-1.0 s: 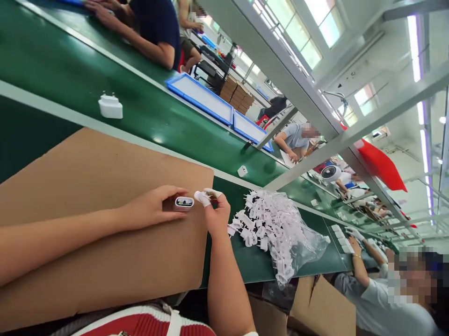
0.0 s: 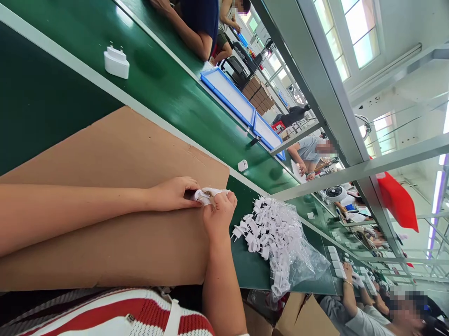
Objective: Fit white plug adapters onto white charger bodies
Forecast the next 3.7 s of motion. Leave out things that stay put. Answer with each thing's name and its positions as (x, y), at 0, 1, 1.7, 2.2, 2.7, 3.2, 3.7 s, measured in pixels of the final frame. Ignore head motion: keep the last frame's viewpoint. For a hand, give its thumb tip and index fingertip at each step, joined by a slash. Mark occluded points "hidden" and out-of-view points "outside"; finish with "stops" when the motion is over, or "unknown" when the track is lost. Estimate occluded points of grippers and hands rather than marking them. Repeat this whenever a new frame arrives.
white charger body: (197, 196) (202, 190) (193, 126) (172, 108) stops
white charger body: (243, 165) (243, 165) (243, 165) (208, 175) (204, 203) (209, 204) (208, 205)
white two-pin plug adapter: (201, 195) (204, 186) (195, 120) (175, 101) stops
white two-pin plug adapter: hidden hidden (237, 232) (232, 234) (213, 216) (203, 207) (200, 205)
left hand: (205, 203)/(196, 202) (210, 196)/(206, 189) (219, 146)/(214, 124) (219, 193)/(215, 177) (199, 215)/(200, 203) (197, 215)/(196, 210) (196, 215)/(190, 212)
right hand: (209, 203)/(205, 203) (217, 216)/(223, 204) (237, 236)/(236, 227) (231, 233)/(237, 225) (210, 216)/(216, 209) (214, 214)/(203, 205) (210, 212)/(200, 208)

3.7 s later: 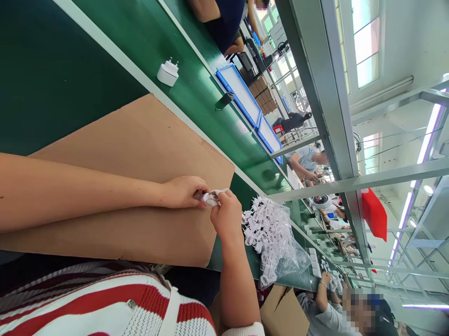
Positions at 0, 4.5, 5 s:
left hand: (207, 206)/(201, 202) (225, 200)/(216, 190) (230, 201)/(223, 191)
right hand: (218, 205)/(210, 200) (226, 189)/(228, 180) (247, 208)/(252, 201)

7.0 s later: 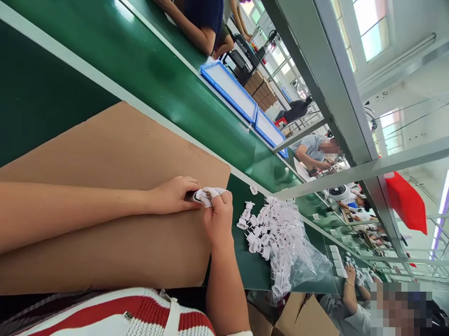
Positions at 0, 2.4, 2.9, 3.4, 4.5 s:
white charger body: (196, 197) hidden hidden (73, 19) (73, 19)
white charger body: hidden (293, 198) (293, 198) (293, 198) (220, 199)
white two-pin plug adapter: (201, 195) hidden hidden outside outside
white two-pin plug adapter: hidden hidden hidden (256, 201) (245, 205)
right hand: (210, 201)/(202, 189) (234, 193)/(240, 190) (234, 191)/(242, 184) (230, 192)/(237, 184) (224, 192)/(226, 187)

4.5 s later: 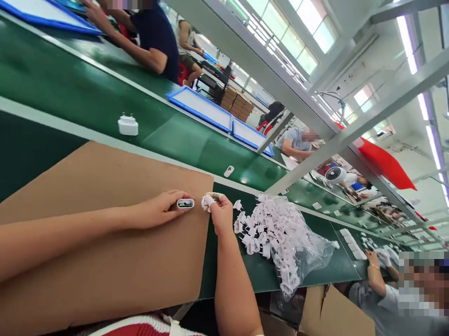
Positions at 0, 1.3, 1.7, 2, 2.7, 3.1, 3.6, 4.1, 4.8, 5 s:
white charger body: (185, 203) (129, 204) (156, 166) (111, 144) outside stops
white charger body: (229, 171) (229, 171) (229, 171) (229, 171) (190, 179) (187, 199) (189, 208) (187, 207) (182, 208) (180, 210)
white two-pin plug adapter: (207, 202) (150, 201) (163, 162) (121, 141) outside stops
white two-pin plug adapter: hidden hidden hidden (222, 196) (192, 208) (176, 207) (147, 202) (148, 202) (123, 205) (124, 208)
left hand: (187, 213)/(190, 200) (183, 210)/(180, 210) (180, 171)/(180, 167) unknown
right hand: (203, 199)/(207, 194) (189, 206)/(185, 201) (224, 203)/(234, 192) (229, 203)/(232, 194) (202, 207)/(203, 203) (199, 199)/(200, 198) (188, 210)/(177, 201) (191, 211)/(178, 206) stops

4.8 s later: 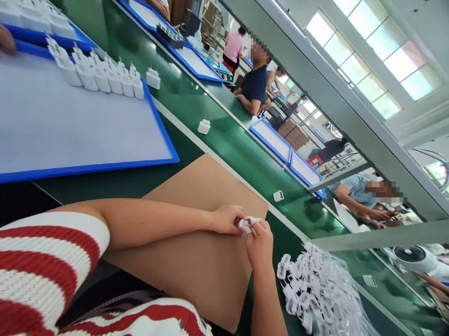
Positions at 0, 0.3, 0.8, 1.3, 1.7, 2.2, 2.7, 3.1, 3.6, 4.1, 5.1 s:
white charger body: (240, 224) (243, 230) (260, 234) (268, 189) (254, 158) (250, 160) (250, 160) (250, 160) (250, 160) (250, 160) hidden
white charger body: (279, 196) (279, 196) (279, 196) (279, 196) (279, 196) (272, 213) (266, 231) (257, 230) (250, 225) (248, 225) (261, 175)
white two-pin plug adapter: (245, 224) (247, 228) (258, 229) (276, 189) (260, 154) (253, 155) (253, 155) (253, 155) (253, 155) (253, 155) hidden
white two-pin plug adapter: hidden hidden hidden hidden (289, 248) (275, 245) (282, 243) (269, 236) (254, 225) (249, 224) (264, 172)
left hand: (243, 235)/(235, 227) (242, 236)/(235, 230) (245, 232)/(247, 226) (254, 187)/(251, 186) (251, 160)/(247, 151) (265, 176)/(262, 169) (251, 229)/(258, 214) (246, 233)/(251, 222) (246, 232)/(242, 228) (247, 232)/(239, 229) (262, 174)/(254, 169)
right hand: (253, 231)/(243, 225) (253, 233)/(243, 225) (251, 234)/(246, 231) (285, 251)/(293, 247) (285, 245)/(283, 239) (264, 234)/(269, 235) (259, 234)/(269, 224) (251, 235)/(259, 222) (255, 233)/(251, 222) (251, 232)/(244, 222) (281, 263)/(288, 262)

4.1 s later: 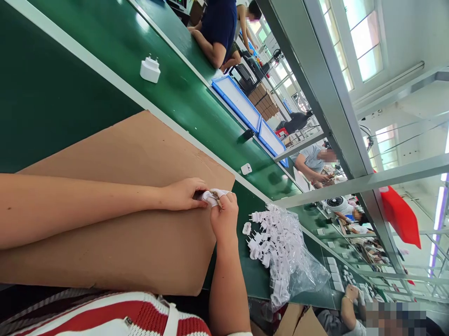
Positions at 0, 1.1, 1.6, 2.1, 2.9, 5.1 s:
white charger body: (206, 197) (224, 141) (217, 134) (217, 134) (217, 134) hidden
white charger body: (246, 169) (246, 169) (238, 158) (226, 187) (207, 195) hidden
white two-pin plug adapter: (210, 196) (228, 137) (220, 128) (220, 128) (220, 128) hidden
white two-pin plug adapter: hidden (249, 227) (217, 199) (233, 200) (220, 193) hidden
left hand: (210, 204)/(202, 202) (228, 142)/(218, 137) (228, 155)/(229, 149) (217, 182)/(212, 174) (206, 202)/(206, 197) unknown
right hand: (216, 203)/(208, 194) (247, 225)/(252, 224) (217, 208)/(217, 205) (234, 200)/(227, 195) (217, 192)/(221, 188) (242, 212)/(249, 206)

